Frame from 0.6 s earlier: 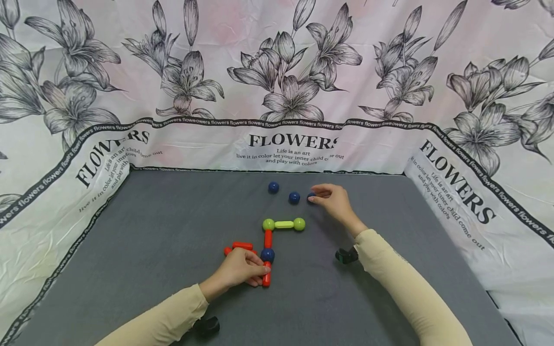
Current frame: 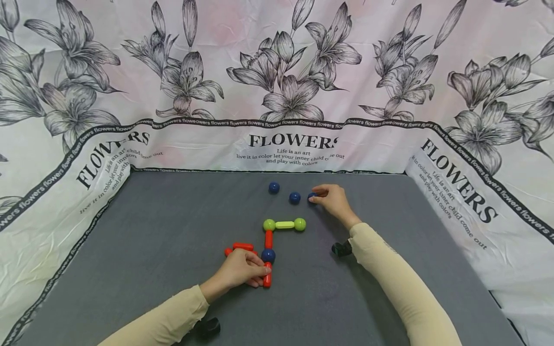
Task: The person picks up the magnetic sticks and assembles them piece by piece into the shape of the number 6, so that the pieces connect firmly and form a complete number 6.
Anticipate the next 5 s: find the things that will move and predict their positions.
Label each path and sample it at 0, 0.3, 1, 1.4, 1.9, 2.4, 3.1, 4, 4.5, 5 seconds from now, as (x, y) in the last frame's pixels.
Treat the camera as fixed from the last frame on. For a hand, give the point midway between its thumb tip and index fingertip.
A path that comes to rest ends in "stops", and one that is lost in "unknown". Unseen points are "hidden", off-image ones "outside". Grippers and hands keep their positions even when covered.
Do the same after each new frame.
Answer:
blue magnetic ball: (313, 198) (313, 198) (312, 202) (306, 212) (291, 233) (274, 267) (265, 301) (267, 294) stops
right hand: (315, 193) (315, 194) (315, 199) (308, 210) (294, 232) (277, 267) (268, 300) (271, 294) (270, 294) (271, 283)

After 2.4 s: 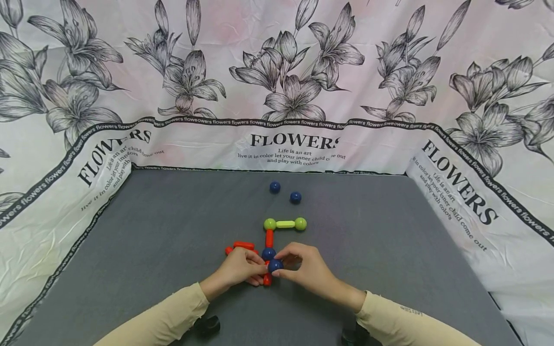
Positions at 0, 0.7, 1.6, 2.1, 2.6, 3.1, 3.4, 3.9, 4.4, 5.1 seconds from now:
blue magnetic ball: (275, 266) (266, 300) (267, 294) stops
left hand: (274, 268) (274, 268) (274, 268) (274, 268) (272, 267) (269, 273) (269, 280) (271, 285) stops
right hand: (277, 266) (268, 299) (271, 293) (271, 293) (271, 283) (270, 241) (262, 233) (251, 235) (246, 241) (246, 242)

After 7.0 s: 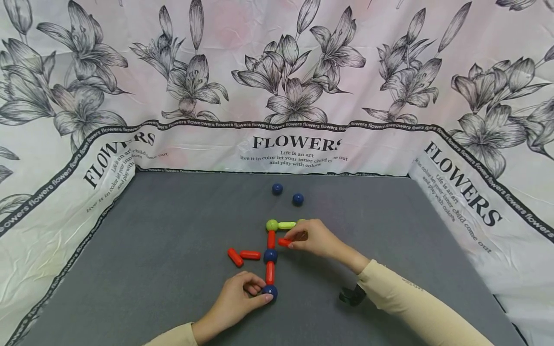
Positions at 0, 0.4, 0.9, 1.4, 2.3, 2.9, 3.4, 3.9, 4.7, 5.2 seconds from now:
red magnetic stick: (288, 243) (291, 255) stops
right hand: (290, 242) (293, 254) (290, 255) (290, 256) (282, 248) (259, 246) (251, 249) (251, 254) (250, 251) (255, 248)

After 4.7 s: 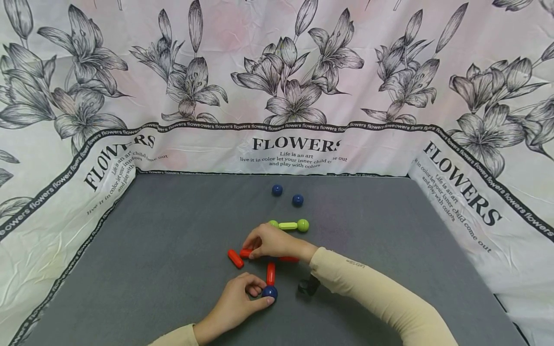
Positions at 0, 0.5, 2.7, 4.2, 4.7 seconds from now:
red magnetic stick: (250, 254) (254, 251) (289, 295) stops
left hand: (274, 292) (275, 292) (276, 293) (280, 257) (288, 252)
right hand: (251, 252) (255, 249) (290, 294) (307, 216) (307, 194)

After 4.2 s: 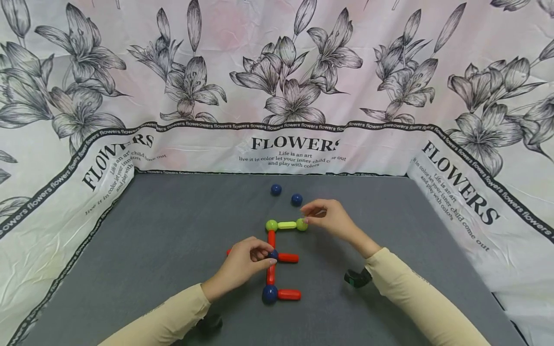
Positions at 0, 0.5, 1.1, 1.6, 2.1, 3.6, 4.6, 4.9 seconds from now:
blue magnetic ball: (296, 200) (296, 200) (295, 200) (298, 196) (302, 204) (307, 251) stops
right hand: (306, 216) (306, 194) (299, 195) (301, 194) (305, 201) (309, 248) (308, 253) (308, 252)

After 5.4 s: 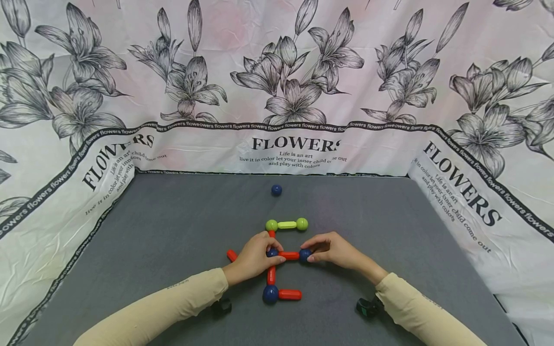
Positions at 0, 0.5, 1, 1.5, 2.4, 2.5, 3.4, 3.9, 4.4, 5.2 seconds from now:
red magnetic stick: (232, 256) (232, 256) (232, 256) (232, 256) (232, 256) (232, 256) (232, 256) (235, 259) (235, 259) (250, 244)
left hand: (288, 255) (288, 255) (287, 254) (273, 245) (269, 281) (270, 283) (273, 289) stops
right hand: (308, 253) (308, 252) (308, 252) (309, 253) (283, 237) (275, 237) (239, 250) (237, 254) (236, 255) (252, 239)

